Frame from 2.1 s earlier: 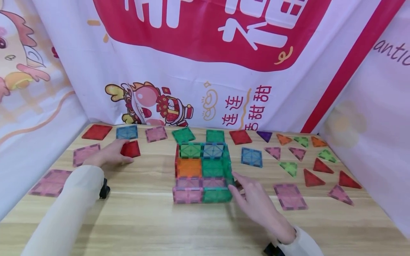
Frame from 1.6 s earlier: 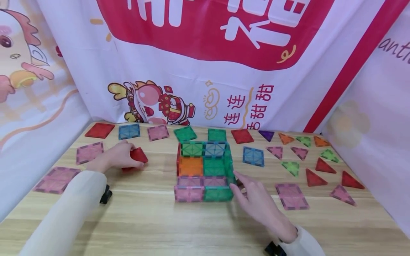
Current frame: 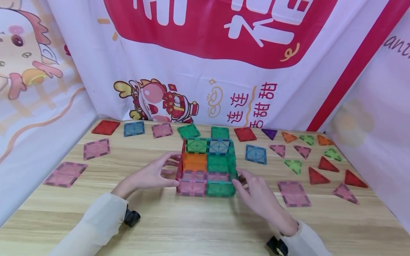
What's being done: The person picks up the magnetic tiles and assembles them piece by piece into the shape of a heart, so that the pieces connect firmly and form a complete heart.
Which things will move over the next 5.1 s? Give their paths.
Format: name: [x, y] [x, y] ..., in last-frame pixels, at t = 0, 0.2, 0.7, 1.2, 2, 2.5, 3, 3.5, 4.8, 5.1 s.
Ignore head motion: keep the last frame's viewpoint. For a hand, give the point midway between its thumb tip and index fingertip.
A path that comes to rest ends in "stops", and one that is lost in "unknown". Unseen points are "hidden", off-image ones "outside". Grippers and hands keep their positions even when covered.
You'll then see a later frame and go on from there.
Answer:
blue square magnetic tile: [256, 154] [256, 154] [256, 154] [254, 154] [244, 141] [218, 148] stops
red square magnetic tile: [245, 134] [245, 134] [245, 134] [245, 134] [245, 134] [245, 134] [245, 134] [242, 135] [245, 151] [245, 156]
right hand: [231, 174] [231, 173] [248, 152] [249, 153] [237, 141] [211, 147] [227, 133] [237, 134] [242, 151] [243, 157]

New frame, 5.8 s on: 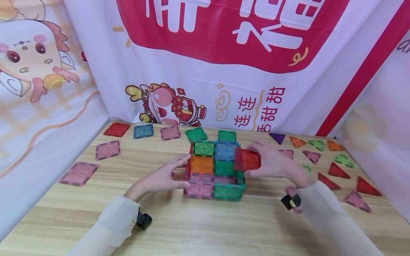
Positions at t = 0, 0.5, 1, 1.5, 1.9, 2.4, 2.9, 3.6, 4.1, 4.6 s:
red square magnetic tile: [247, 160] [226, 172] stops
green square magnetic tile: [196, 135] [196, 135] [196, 135] [196, 135] [196, 135] [196, 135] [199, 135] [193, 126] [205, 149] [204, 150]
left hand: [188, 168] [187, 168] [187, 168] [190, 164] [190, 150] [190, 134] [195, 134] [188, 128] [201, 149] [202, 149]
right hand: [242, 161] [222, 173] [223, 171] [226, 170] stops

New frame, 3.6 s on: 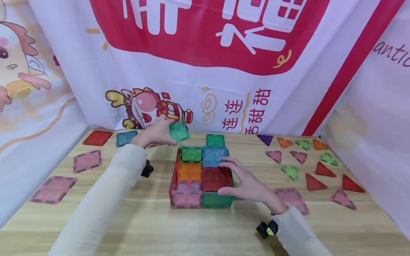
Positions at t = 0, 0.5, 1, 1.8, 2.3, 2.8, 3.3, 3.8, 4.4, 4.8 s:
green square magnetic tile: [179, 132] [191, 156] stops
pink square magnetic tile: [53, 189] [53, 189] [53, 189] [53, 189] [53, 189] [57, 190] [76, 193] [139, 169] [191, 178] [187, 178]
left hand: [174, 133] [188, 155] [189, 156] [175, 148] unknown

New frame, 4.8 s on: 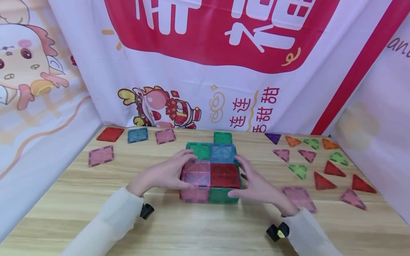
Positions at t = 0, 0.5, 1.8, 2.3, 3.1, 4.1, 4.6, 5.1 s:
blue square magnetic tile: [223, 154] [211, 152] [172, 139] stops
red square magnetic tile: [225, 175] [211, 172] [168, 158] stops
green square magnetic tile: [199, 151] [185, 150] [147, 139] stops
pink square magnetic tile: [196, 174] [182, 171] [141, 157] stops
multicolored magnetic tile box: [210, 172] [197, 170] [155, 157] stops
lime green triangle tile: [299, 171] [299, 171] [299, 171] [299, 171] [297, 168] [263, 170] [238, 176] [214, 180]
left hand: [193, 171] [173, 166] [132, 152] [155, 145] [217, 162] [258, 173] [232, 181] [206, 184]
right hand: [228, 172] [214, 164] [189, 157] [256, 154] [291, 169] [258, 170] [252, 169] [277, 154]

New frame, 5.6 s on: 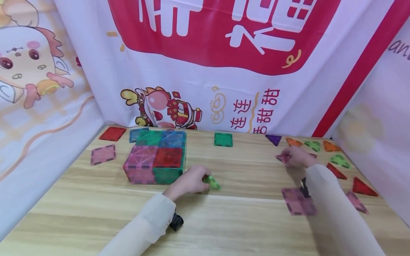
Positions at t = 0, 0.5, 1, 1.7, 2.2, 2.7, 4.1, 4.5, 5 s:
pink triangle tile: [283, 158] [280, 162] [249, 171] [225, 178] stops
purple triangle tile: [274, 139] [274, 139] [274, 139] [274, 139] [274, 139] [271, 138] [268, 163] [245, 181] [237, 184]
left hand: [205, 186] [205, 183] [206, 183] [213, 180] [216, 179] stops
right hand: [280, 162] [277, 160] [248, 170] [225, 177] [250, 149] [268, 140] [264, 160] [243, 178] [235, 182]

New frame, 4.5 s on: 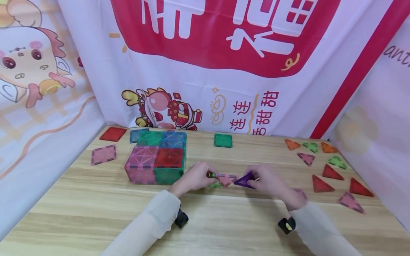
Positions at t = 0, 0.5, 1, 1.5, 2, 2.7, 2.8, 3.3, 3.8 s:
lime green triangle tile: [215, 181] [216, 183] [218, 182] [219, 180] [219, 155] [218, 153] [217, 154] [217, 155] [213, 156]
pink triangle tile: [226, 179] [226, 180] [228, 180] [228, 177] [228, 153] stops
purple triangle tile: [245, 181] [237, 184] [239, 185] [240, 181] [237, 156] stops
red triangle tile: [321, 185] [321, 185] [320, 183] [320, 181] [321, 184] [321, 183] [321, 183] [310, 181] [268, 181]
left hand: [216, 179] [218, 181] [219, 180] [220, 177] [220, 155] [217, 154] [217, 153] [218, 149] [231, 167]
right hand: [243, 179] [236, 182] [282, 171] [312, 181] [313, 183] [314, 183] [314, 183] [309, 182] [269, 182]

